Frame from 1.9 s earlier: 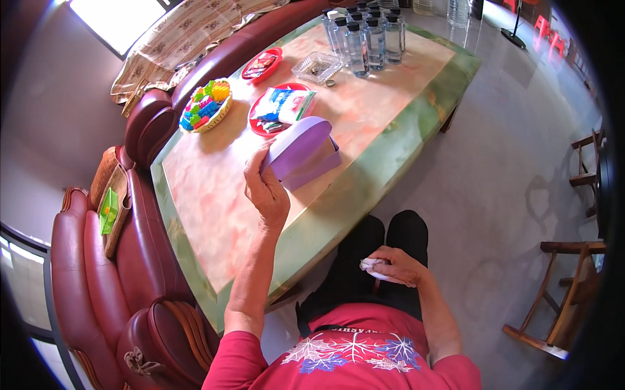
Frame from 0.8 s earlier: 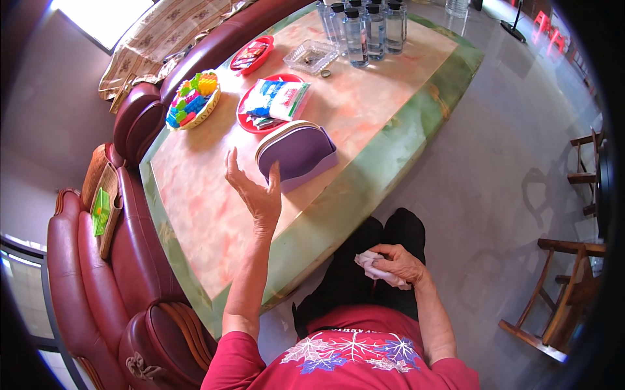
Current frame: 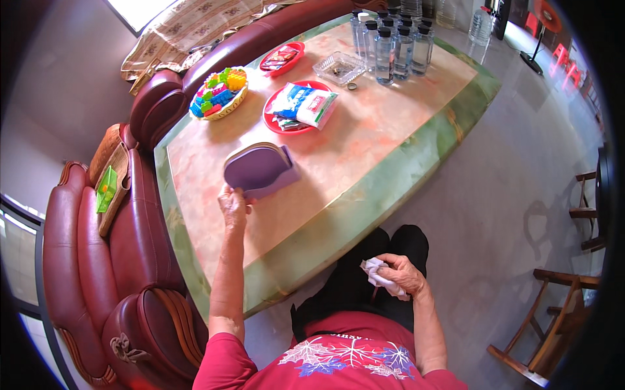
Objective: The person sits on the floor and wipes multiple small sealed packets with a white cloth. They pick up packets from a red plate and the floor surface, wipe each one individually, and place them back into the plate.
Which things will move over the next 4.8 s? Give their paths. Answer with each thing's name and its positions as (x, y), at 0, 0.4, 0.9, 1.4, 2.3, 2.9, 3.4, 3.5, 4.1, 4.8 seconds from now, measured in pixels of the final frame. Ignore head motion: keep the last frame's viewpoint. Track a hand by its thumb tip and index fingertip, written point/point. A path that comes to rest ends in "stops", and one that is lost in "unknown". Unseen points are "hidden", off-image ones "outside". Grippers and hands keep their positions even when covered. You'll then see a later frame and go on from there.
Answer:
small purple plate: (256, 170) (220, 165) stops
purple holder with plates: (264, 177) (228, 173) stops
white cloth: (381, 276) (380, 272) (383, 274) (382, 272) (382, 273) (381, 273) (328, 243) (328, 238) (361, 207) (372, 173)
large red plate: (298, 107) (298, 107) (297, 110) (314, 144) (310, 177) stops
blue and white salt bag: (304, 104) (304, 104) (304, 104) (317, 145) (317, 183) (317, 184) (264, 221) (261, 238) (254, 248) (216, 243)
left hand: (237, 188)/(241, 183) (194, 187)/(180, 193) (291, 127)/(287, 131) (289, 172)/(286, 165) (305, 215)/(306, 225) (306, 198)/(308, 191) (253, 257)/(252, 228) (250, 267)/(248, 244) (248, 256)/(243, 242) (246, 220)/(231, 204)
right hand: (377, 270)/(369, 264) (379, 268)/(371, 261) (383, 268)/(375, 258) (382, 267)/(373, 258) (380, 266)/(372, 256) (378, 266)/(372, 256) (323, 237)/(320, 212) (318, 229)/(319, 213) (358, 194)/(363, 175) (372, 179)/(378, 166)

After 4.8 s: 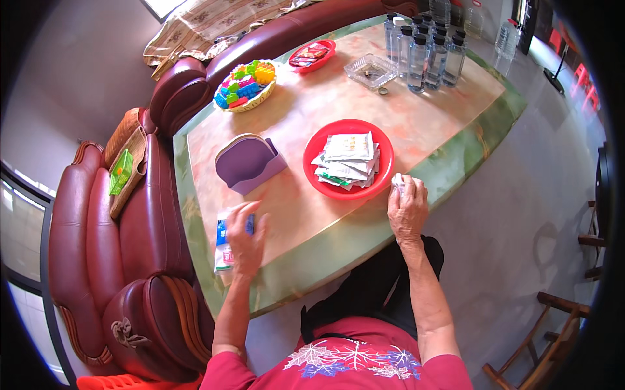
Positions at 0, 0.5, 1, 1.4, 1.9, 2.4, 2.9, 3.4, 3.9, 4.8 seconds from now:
white cloth: (397, 182) (395, 183) (394, 183) (392, 182) (384, 200) (375, 199) (364, 176) (402, 171) (415, 218) (374, 239)
large red plate: (349, 160) (349, 160) (349, 160) (349, 160) (351, 159) (350, 150) (338, 119) (382, 108) (381, 174) (376, 170)
bunch of large white packets: (349, 150) (349, 150) (364, 145) (363, 148) (346, 143) (322, 142) (297, 166) (297, 183) (296, 195) (294, 194)
pile of small printed packets: hidden hidden hidden hidden (366, 166) (362, 157) (334, 145) (317, 166) stops
white packet with orange print: hidden hidden hidden hidden hidden hidden (324, 197) (318, 217) (347, 230) (353, 232)
green and white packet: (333, 178) (333, 178) (333, 178) (333, 178) (328, 189) (324, 201) (319, 212) (306, 232) (278, 241) (278, 241)
left hand: (267, 219)/(252, 202) (353, 163)/(316, 137) (348, 163)/(322, 140) (349, 163)/(337, 153) (334, 155)/(328, 139) (318, 153)/(310, 141) (303, 177)/(295, 165) (300, 194)/(293, 180) (294, 206)/(290, 195) (355, 256)/(347, 236)
right hand: (397, 188)/(404, 176) (394, 190)/(401, 178) (393, 190)/(401, 178) (392, 190)/(398, 179) (378, 168)/(390, 175) (378, 160)/(385, 163) (362, 138)/(366, 133) (413, 128)/(419, 130) (419, 183)/(421, 186) (371, 247)/(372, 233)

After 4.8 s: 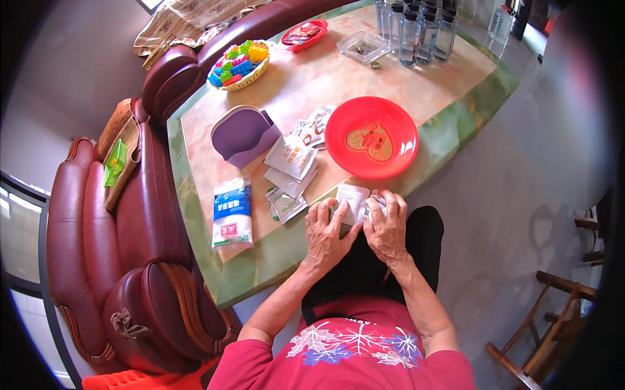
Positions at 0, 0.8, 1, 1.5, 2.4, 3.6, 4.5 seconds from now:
white cloth: (372, 207) (355, 220) (388, 221) (331, 218) (328, 215) (339, 218) (385, 203)
white packet with orange print: (351, 202) (348, 205) (350, 211) hidden hidden (335, 234) (331, 216)
left hand: (354, 225)/(345, 204) (352, 239)/(348, 229) (349, 236)/(351, 228) (333, 249)/(337, 241) (333, 246)/(336, 242) (331, 251)/(333, 245) (324, 229)/(321, 228)
right hand: (369, 216)/(370, 200) (366, 231)/(360, 211) (393, 219)/(393, 198) (334, 234)/(325, 220) (326, 229)/(320, 222) (353, 232)/(343, 216) (383, 211)/(382, 189)

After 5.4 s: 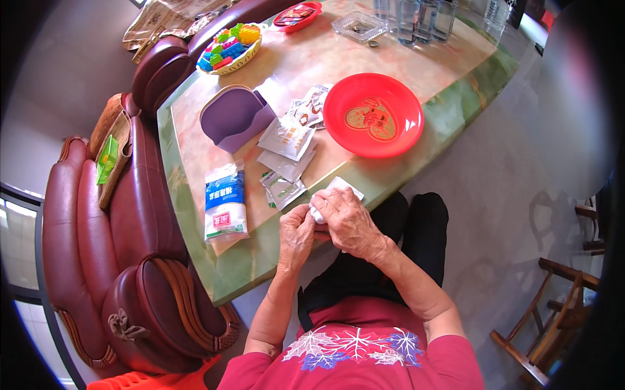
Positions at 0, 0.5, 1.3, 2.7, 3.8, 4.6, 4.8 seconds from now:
white cloth: (319, 212) (363, 190) (326, 212) (347, 188) (356, 189) (393, 214) (394, 214)
white packet with orange print: (341, 194) (337, 201) (341, 194) (336, 200) (335, 202) (368, 141) (373, 130)
left hand: (316, 207)/(325, 206) (319, 204)/(325, 207) (318, 205)/(325, 207) (319, 203)/(328, 206) (318, 202)/(325, 206) (345, 140)/(349, 140) (356, 128)/(356, 127)
right hand: (326, 222)/(315, 200) (370, 206)/(362, 183) (336, 227)/(325, 204) (354, 199)/(348, 172) (350, 212)/(344, 190) (398, 216)/(400, 199) (397, 218)/(400, 199)

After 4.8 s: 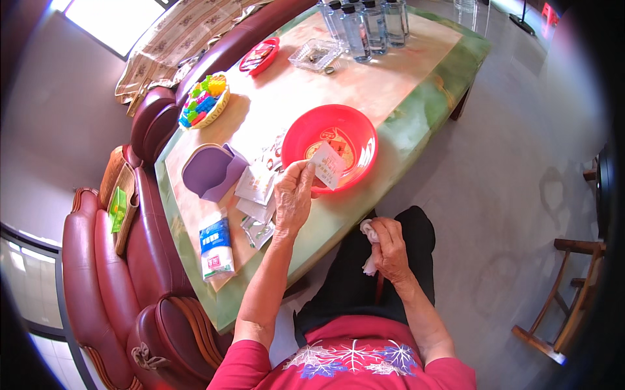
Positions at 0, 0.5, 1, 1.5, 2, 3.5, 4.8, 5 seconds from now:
white cloth: (370, 237) (369, 237) (371, 235) (373, 237) (374, 236) (306, 213) (312, 220) (314, 221)
silver packet with green print: (258, 231) (258, 231) (258, 231) (256, 226) (294, 245) (304, 245) (300, 230) (298, 231)
left hand: (311, 166)/(315, 163) (306, 177)/(285, 161) (317, 190)/(296, 175) (263, 243)/(257, 239) (296, 266)/(296, 261) (306, 260)/(305, 254) (311, 253)/(304, 246) (331, 254)/(322, 243)
right hand: (376, 240)/(373, 223) (375, 240)/(372, 221) (378, 237)/(374, 221) (379, 235)/(374, 220) (381, 234)/(376, 220) (308, 233)/(302, 213) (318, 225)/(308, 209) (319, 224)/(312, 208)

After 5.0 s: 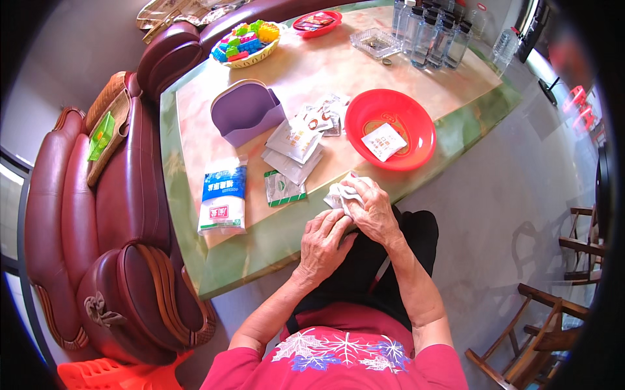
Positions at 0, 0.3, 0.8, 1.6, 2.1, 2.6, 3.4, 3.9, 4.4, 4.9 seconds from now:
white cloth: (344, 195) (374, 183) (355, 192) (340, 210) (376, 190) (340, 206) (324, 221) (350, 195) (318, 200) (352, 202)
silver packet with green print: (334, 200) (358, 190) (348, 206) (339, 207) (333, 207) (326, 209) (335, 205) (329, 204) (322, 214) (333, 208)
left hand: (351, 233)/(348, 219) (350, 231)/(347, 217) (349, 233)/(347, 219) (341, 239)/(343, 236) (317, 210)/(319, 204) (317, 210)/(322, 204) (311, 204)/(321, 209) (315, 204)/(324, 207) stops
right hand: (349, 199)/(345, 182) (365, 184)/(367, 167) (352, 204)/(352, 186) (343, 218)/(339, 206) (375, 200)/(375, 179) (343, 217)/(336, 197) (325, 242)/(317, 230) (348, 211)/(342, 191) (323, 208)/(314, 190) (359, 215)/(353, 192)

